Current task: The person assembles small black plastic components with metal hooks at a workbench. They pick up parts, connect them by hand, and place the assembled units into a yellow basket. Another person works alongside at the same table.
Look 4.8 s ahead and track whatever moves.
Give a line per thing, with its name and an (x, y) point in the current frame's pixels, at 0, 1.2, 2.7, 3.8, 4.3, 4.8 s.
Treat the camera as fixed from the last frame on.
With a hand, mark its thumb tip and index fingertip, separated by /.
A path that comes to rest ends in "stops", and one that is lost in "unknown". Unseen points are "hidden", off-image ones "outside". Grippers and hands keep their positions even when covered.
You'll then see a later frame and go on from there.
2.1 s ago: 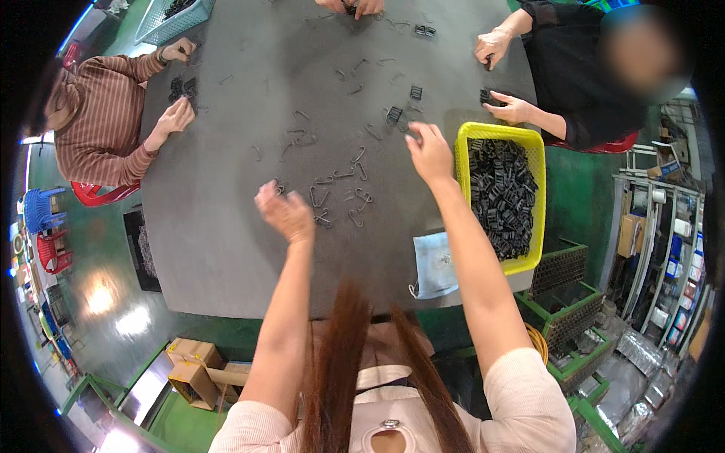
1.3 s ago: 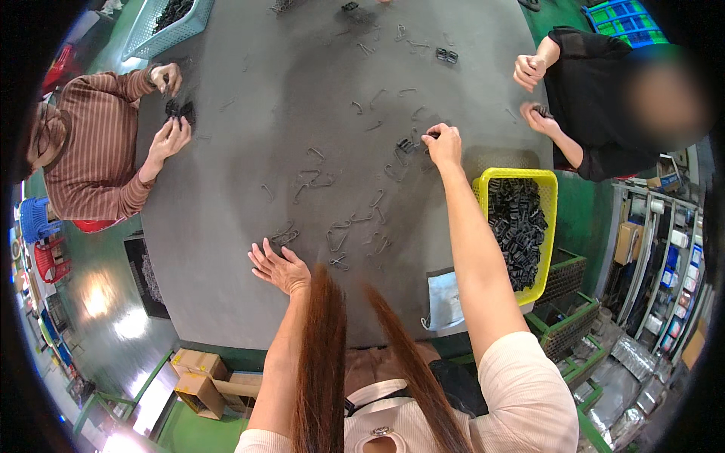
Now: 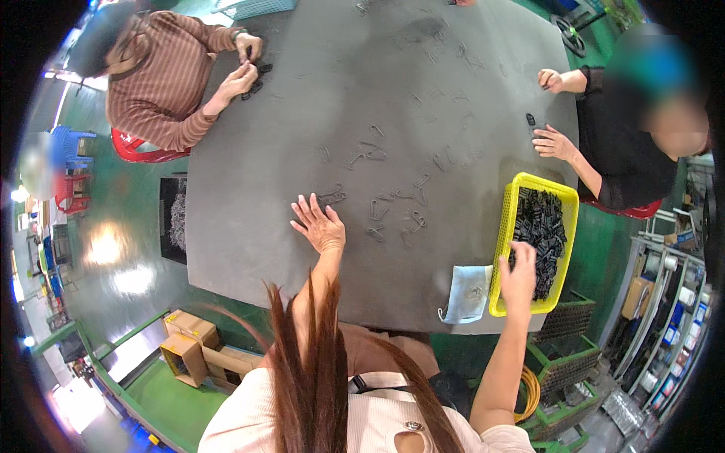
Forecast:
pile of metal wire hooks: (391, 211) (340, 189) (321, 188) stops
left hand: (328, 209)/(310, 195) (297, 205)/(283, 189) (299, 205)/(285, 188) (297, 207)/(285, 193) stops
right hand: (504, 260)/(513, 245) (362, 170)/(363, 143) (408, 141)/(427, 125) (407, 206)/(413, 187) (493, 167)/(511, 160) (489, 146)/(508, 138)

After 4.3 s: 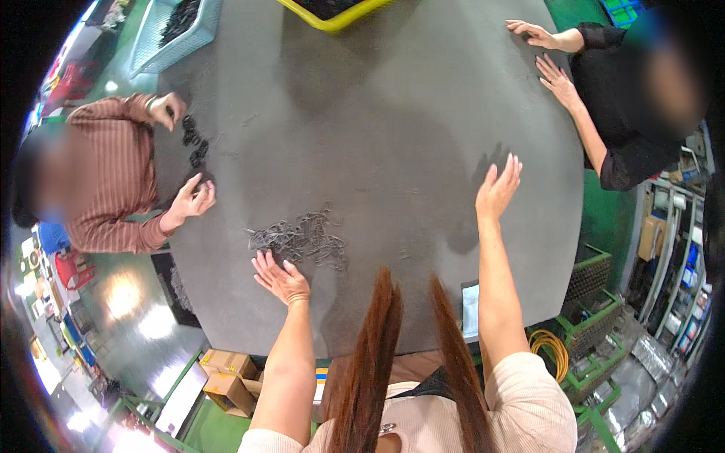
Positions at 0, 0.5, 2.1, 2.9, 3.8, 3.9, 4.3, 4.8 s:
black plastic clip: hidden hidden (204, 123) (252, 115) (223, 113) (224, 130) (224, 174) hidden
left hand: (285, 262)/(267, 252) (287, 264)/(270, 254) (313, 265)/(286, 251) (301, 263)/(288, 250) (305, 263)/(286, 251) (295, 262)/(274, 253) (223, 202)/(232, 183) (249, 250)/(233, 239)
right hand: (488, 167)/(507, 154) (479, 145)/(500, 131) (207, 124)/(203, 119) (248, 114)/(257, 111) (225, 105)/(228, 108) (224, 122)/(226, 125) (221, 168)/(231, 168) (177, 8)/(183, 7)

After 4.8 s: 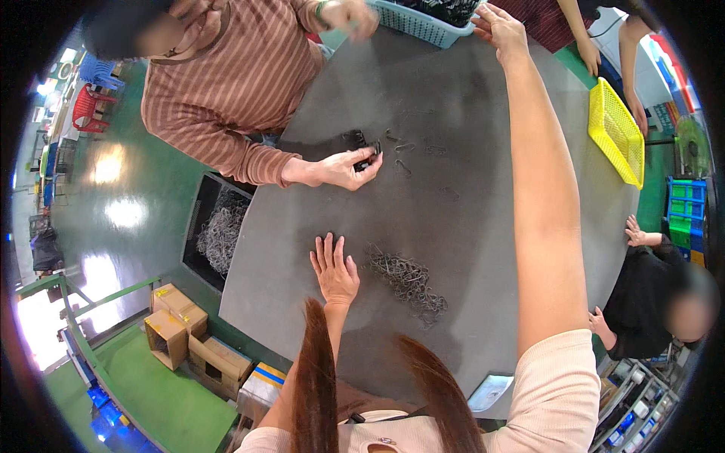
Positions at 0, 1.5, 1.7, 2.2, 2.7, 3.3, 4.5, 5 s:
pile of metal wire hooks: (408, 282) (408, 282) (398, 280) (412, 283) (284, 258) hidden hidden hidden
left hand: (348, 258)/(339, 238) (345, 254)/(338, 235) (347, 252)/(336, 233) (408, 282)/(421, 266) (274, 303)/(257, 288) (278, 310)/(262, 297) stops
right hand: (480, 10)/(476, 10) (395, 222)/(389, 196) (394, 282)/(388, 255) (418, 280)/(436, 265) (285, 254)/(289, 235) (306, 229)/(315, 207) (243, 274)/(233, 253) (399, 182)/(420, 171)

